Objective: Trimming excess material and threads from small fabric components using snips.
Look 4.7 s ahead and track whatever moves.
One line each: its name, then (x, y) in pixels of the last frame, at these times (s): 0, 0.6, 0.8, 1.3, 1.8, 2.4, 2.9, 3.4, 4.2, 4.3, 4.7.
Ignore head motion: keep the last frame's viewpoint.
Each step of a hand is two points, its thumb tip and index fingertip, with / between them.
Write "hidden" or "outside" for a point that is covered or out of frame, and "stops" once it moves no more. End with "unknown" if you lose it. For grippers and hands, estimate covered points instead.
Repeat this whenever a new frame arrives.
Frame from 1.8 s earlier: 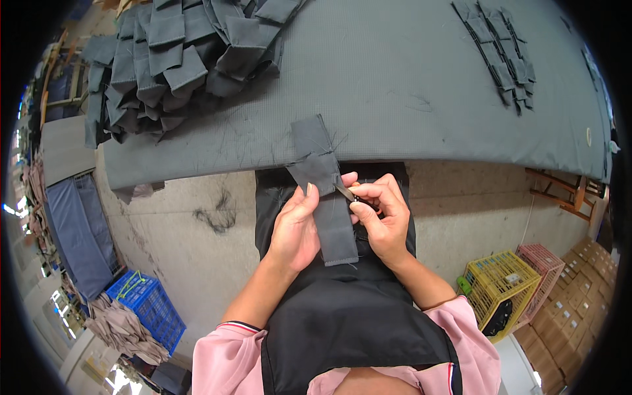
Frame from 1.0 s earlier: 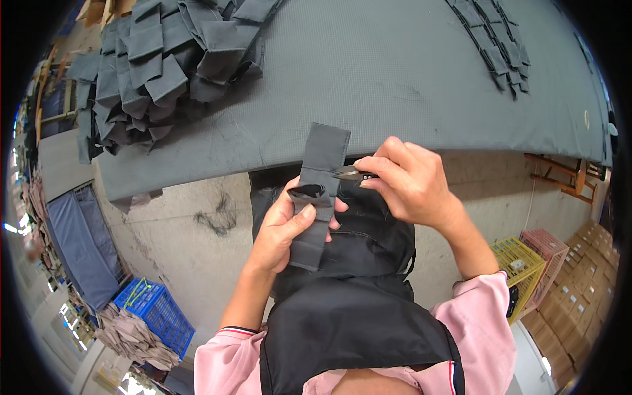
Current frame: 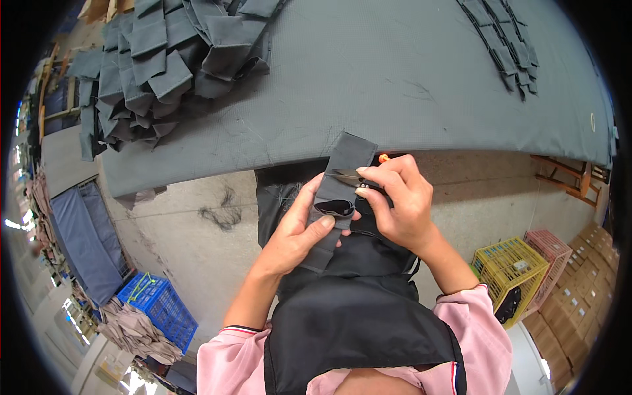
gray fabric strip with loops: (337, 200) (337, 200) (337, 201) (328, 195) (297, 156) (297, 157) (298, 156) (291, 154) stops
black thread snips: (361, 183) (355, 188) (355, 188) (360, 172) (357, 228) (350, 229) (349, 226) (353, 224) (359, 226) (360, 226) (355, 224)
left hand: (336, 214)/(333, 174) (338, 214)/(334, 175) (339, 216)/(333, 177) (328, 198)/(326, 168) (286, 139)/(298, 138) (281, 139)/(296, 138) (284, 137)/(296, 138) (273, 137)/(286, 136) stops
right hand: (362, 192)/(366, 173) (358, 193)/(357, 176) (358, 194)/(356, 176) (358, 171)/(358, 161) (357, 234)/(359, 219) (353, 234)/(352, 220) (353, 234)/(352, 219) (352, 232)/(355, 217) (359, 233)/(361, 216) (359, 232)/(362, 216) (353, 230)/(356, 214)

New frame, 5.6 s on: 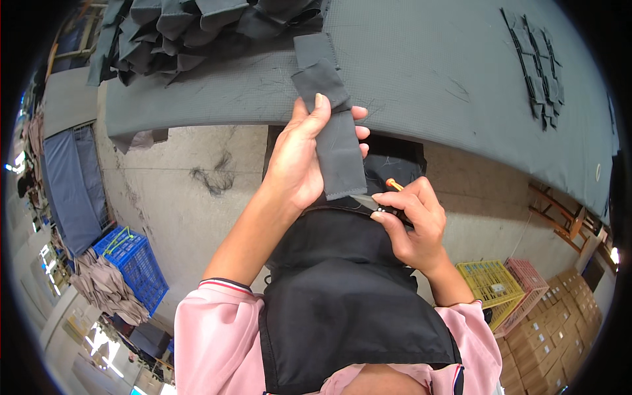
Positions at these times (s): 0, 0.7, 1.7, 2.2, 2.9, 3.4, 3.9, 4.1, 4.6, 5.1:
gray fabric strip with loops: (332, 116) (335, 113) (338, 102) (333, 108) (339, 122) (336, 108) (343, 112) (344, 115) (356, 143) (362, 172)
black thread snips: (377, 206) (384, 199) (372, 183) (389, 171) (371, 188) (360, 188) (353, 193) (351, 192) (377, 179) (387, 104)
left hand: (320, 91)/(334, 96) (329, 92)/(342, 94) (331, 92)/(340, 85) (327, 87)/(334, 85) (333, 100)/(342, 99) (331, 105)/(336, 92) (338, 120)/(348, 103) (337, 117)/(350, 104) (353, 179)/(337, 106) (384, 219)/(355, 165)
right hand: (373, 211)/(379, 197) (380, 212)/(387, 191) (357, 197)/(356, 177) (382, 177)/(393, 157) (369, 194)/(378, 177) (362, 197)/(367, 182) (361, 204)/(359, 182) (362, 203)/(357, 186) (375, 173)/(372, 140) (365, 109)/(365, 121)

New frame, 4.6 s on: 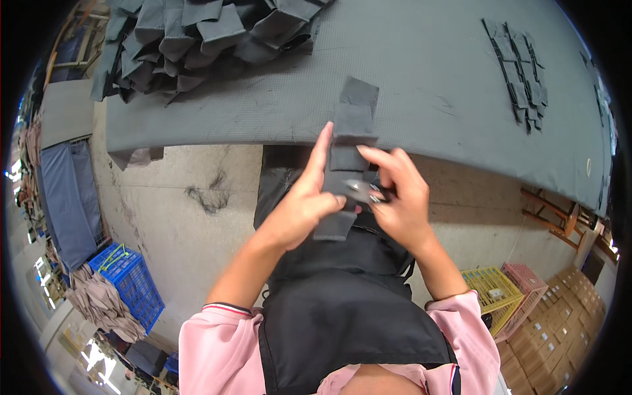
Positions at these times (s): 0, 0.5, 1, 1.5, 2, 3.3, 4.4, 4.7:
gray fabric strip with loops: (347, 160) (353, 187) (334, 193) (336, 194) (341, 202) (333, 153) stops
black thread snips: (367, 193) (375, 122) (382, 197) (384, 191) (365, 189) (387, 156) (367, 163) (362, 165)
left hand: (345, 194)/(328, 125) (375, 230)/(347, 181) (348, 214)/(335, 166) (347, 234)/(340, 176) (350, 251)/(345, 183) (340, 169)/(333, 166) (348, 166)/(333, 160) (346, 170)/(334, 164)
right hand: (366, 187)/(361, 157) (354, 127)/(355, 139) (375, 204)/(384, 183) (384, 192)/(388, 181) (363, 199)/(373, 182) (365, 161)/(375, 146) (366, 172)/(374, 150) (361, 174)/(367, 153)

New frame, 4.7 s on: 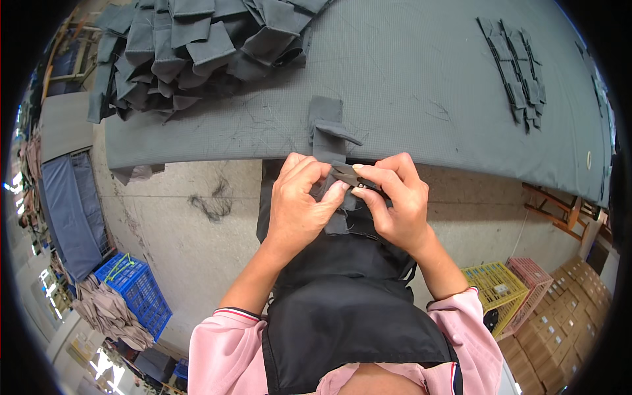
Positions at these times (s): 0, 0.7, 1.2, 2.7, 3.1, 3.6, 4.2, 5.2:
gray fabric strip with loops: (331, 165) (335, 170) (331, 164) (345, 168) (344, 169) (344, 170) (349, 173) hidden
black thread snips: (357, 180) (370, 194) (383, 168) (381, 194) (381, 195) (375, 202) (373, 195) (375, 195)
left hand: (343, 184)/(331, 179) (330, 161)/(317, 183) (326, 147)/(333, 148) (347, 157)/(326, 171) (344, 157)/(320, 175) (341, 151)/(313, 175) (349, 156)/(314, 177) unknown
right hand: (358, 188)/(362, 168) (361, 188)/(352, 159) (369, 173)/(379, 155) (378, 199)/(383, 185) (379, 200)/(385, 186) (374, 206)/(380, 191) (368, 202)/(378, 188) (367, 201)/(377, 191)

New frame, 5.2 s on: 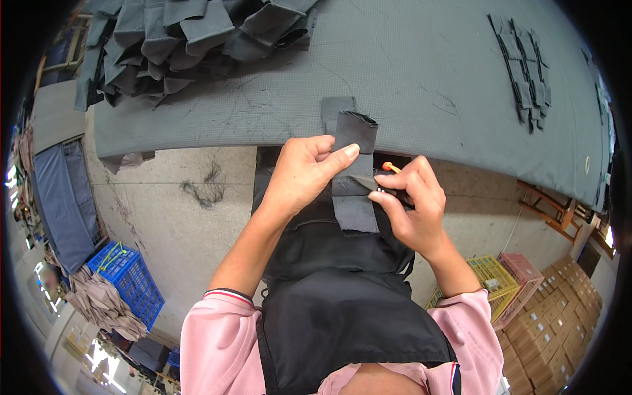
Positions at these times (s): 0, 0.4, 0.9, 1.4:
black thread snips: (378, 188) (367, 191) (374, 195) (380, 173)
right hand: (370, 193)/(381, 184) (363, 196)/(373, 184) (372, 197)/(383, 188) (362, 182)/(375, 170)

